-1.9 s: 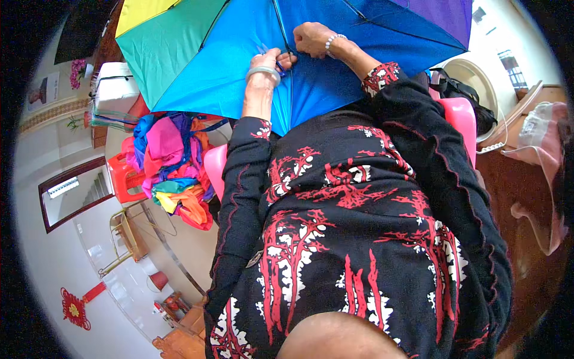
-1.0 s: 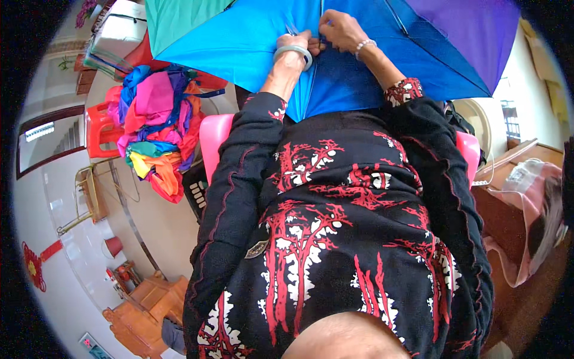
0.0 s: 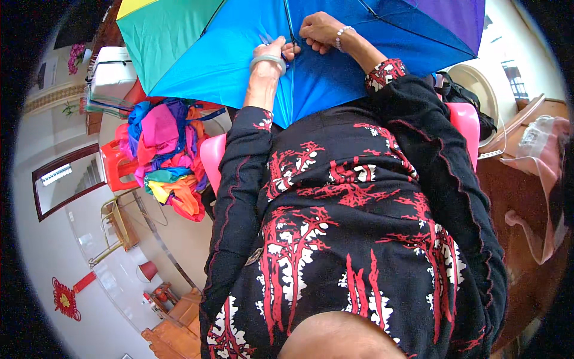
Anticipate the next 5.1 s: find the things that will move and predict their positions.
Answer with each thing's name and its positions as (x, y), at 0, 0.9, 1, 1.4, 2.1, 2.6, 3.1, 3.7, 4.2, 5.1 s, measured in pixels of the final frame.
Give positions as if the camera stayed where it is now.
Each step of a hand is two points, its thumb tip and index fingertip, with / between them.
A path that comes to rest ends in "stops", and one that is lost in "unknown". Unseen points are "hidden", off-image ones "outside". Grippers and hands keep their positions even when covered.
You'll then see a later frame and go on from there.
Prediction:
rainbow umbrella: (283, 13) (282, 14) (283, 13) (301, 13) (350, 18) (347, 17) (323, 13) (305, 13) (301, 14) (328, 9)
small thread snips: (266, 40) (265, 38) (267, 37) (282, 38) (307, 46) (308, 36) (295, 29) (273, 34) (272, 35) (296, 24)
sewing needle with thread: (300, 38) (296, 37) (298, 37) (308, 34) (323, 41) (333, 46) (326, 43) (318, 41) (311, 39) (324, 35)
left hand: (282, 37)/(284, 42) (279, 36)/(282, 40) (283, 36)/(285, 40) (302, 39)/(304, 44) (324, 51)/(322, 57) (323, 44)/(326, 49) (308, 34)/(310, 40) (287, 34)/(292, 39) (286, 36)/(290, 41) (316, 31)/(317, 36)
right hand: (300, 33)/(302, 37) (298, 33)/(299, 37) (299, 34)/(301, 37) (309, 33)/(311, 31) (327, 55)/(330, 53) (336, 46)/(337, 46) (330, 41)/(332, 45) unknown

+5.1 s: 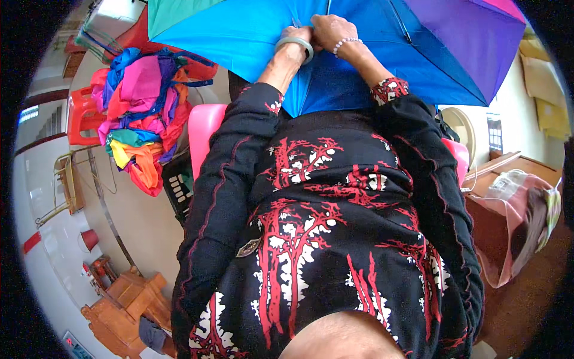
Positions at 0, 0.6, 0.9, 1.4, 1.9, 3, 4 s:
small thread snips: (296, 24) (299, 22) (298, 22) (295, 28) (294, 28) (296, 29) (309, 29)
sewing needle with thread: (324, 35) (334, 33) (329, 34) (327, 38) (324, 44) (323, 42) (350, 20)
left hand: (316, 31)/(317, 36) (312, 26)/(317, 30) (313, 27)/(317, 33) (312, 31)/(316, 36) (312, 32)/(315, 38) (311, 34)/(315, 40) (320, 47)/(312, 46)
right hand: (315, 34)/(320, 26) (337, 29)/(337, 32) (333, 31)/(334, 34) (331, 37)/(333, 41) (328, 41)/(327, 47) (327, 38)/(327, 41) (356, 19)/(356, 20)

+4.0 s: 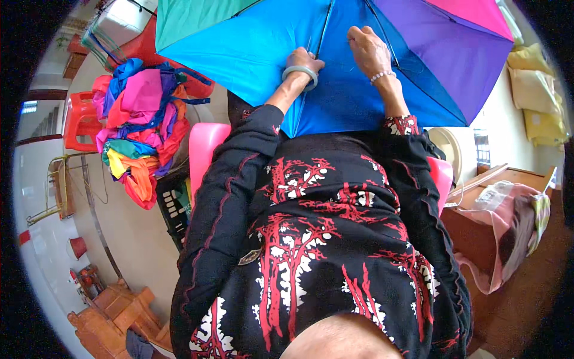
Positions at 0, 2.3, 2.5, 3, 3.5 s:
rainbow umbrella: (332, 18) (343, 12) (336, 14) (339, 8) (336, 3)
small thread snips: (309, 46) (331, 50) (325, 56) (313, 45) (288, 35)
sewing needle with thread: (349, 38) hidden hidden hidden (318, 47)
left hand: (320, 64)/(312, 63) (324, 59)/(322, 53) (326, 62)/(325, 57) (321, 50)/(319, 51) (307, 35)/(308, 40)

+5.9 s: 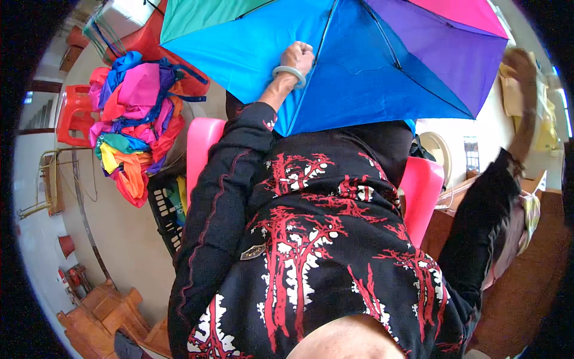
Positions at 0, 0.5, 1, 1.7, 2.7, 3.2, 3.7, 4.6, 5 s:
rainbow umbrella: (337, 22) (331, 19) (327, 24) (326, 28) (330, 23) (329, 23) (327, 24) (335, 18) (315, 17)
small thread snips: (303, 50) (301, 51) (309, 59) (300, 51) (297, 57) (296, 60) (305, 62) (306, 63) (286, 67)
sewing needle with thread: (506, 56) (318, 55) (315, 61) (321, 63) (308, 63) (325, 52) (329, 49) hidden hidden
left hand: (309, 51)/(309, 50) (303, 53)/(306, 54) (309, 69)/(306, 62) (303, 59)/(295, 56) (300, 66)/(296, 68) (296, 66)/(290, 66) (303, 71)/(297, 68) (306, 72)/(301, 70) (287, 75)/(282, 74)
right hand: (518, 70)/(509, 53) (322, 58)/(325, 56) (319, 63)/(321, 61) (322, 68)/(324, 65) (311, 64)/(314, 64) (327, 53)/(325, 55) (335, 49)/(329, 50) unknown

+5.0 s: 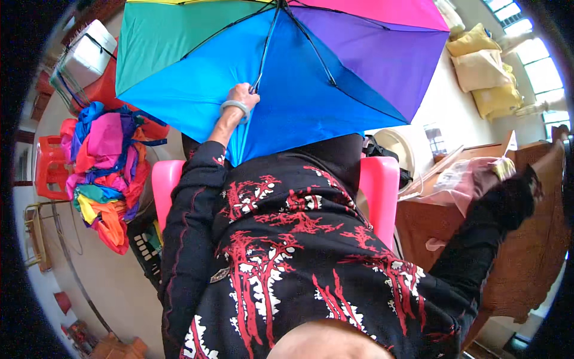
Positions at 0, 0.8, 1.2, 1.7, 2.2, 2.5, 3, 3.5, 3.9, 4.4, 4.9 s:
rainbow umbrella: (280, 36) (302, 19) (298, 15) (288, 15) (288, 11) (287, 10) (284, 22) (287, 34) (275, 48) stops
small thread snips: (254, 87) (273, 82) (232, 59) (258, 68) (277, 76) (270, 72) (275, 74) (263, 74) (255, 72) (250, 72) (249, 74)
sewing needle with thread: hidden (475, 87) (426, 70) (354, 86) (344, 96) (345, 97) (354, 100) (310, 79) (283, 68) (275, 72) (276, 69)
left hand: (255, 96)/(250, 95) (271, 91)/(268, 89) (224, 70)/(222, 68) (255, 73)/(251, 76) (272, 84)/(266, 84) (269, 84)/(263, 84) (270, 86)/(268, 86) (267, 85)/(267, 90) (263, 82)/(265, 85) stops
right hand: (501, 80)/(503, 73) (485, 90)/(485, 86) (427, 73)/(428, 69) (359, 92)/(360, 90) (348, 101)/(349, 100) (350, 103)/(351, 102) (363, 100)/(360, 101) (335, 7)/(331, 7) (289, 71)/(288, 72) (282, 76)/(282, 75) (282, 74)/(280, 74)

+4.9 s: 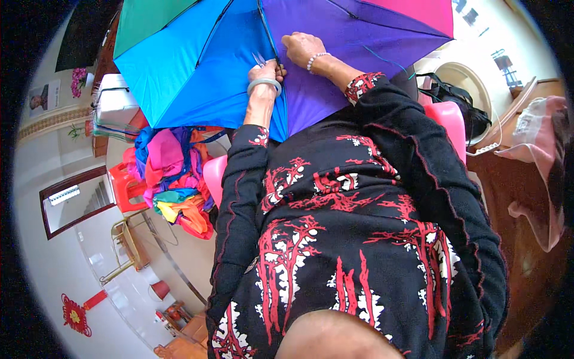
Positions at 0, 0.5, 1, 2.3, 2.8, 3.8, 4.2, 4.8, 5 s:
rainbow umbrella: (267, 22) (269, 25) (269, 27) (272, 30) (271, 27) (268, 25) (269, 27) (271, 34) (273, 32)
sewing needle with thread: (282, 44) (281, 53) (284, 48) (286, 52) (289, 50) (279, 56) (279, 58) (285, 52) (289, 48)
right hand: (290, 46)/(289, 46) (289, 55)/(289, 53) (291, 55)/(291, 51) (290, 50)/(289, 50) (292, 47)/(290, 50) (285, 55)/(283, 57) (283, 56)/(282, 58) (291, 49)/(290, 48) (294, 48)/(294, 47)

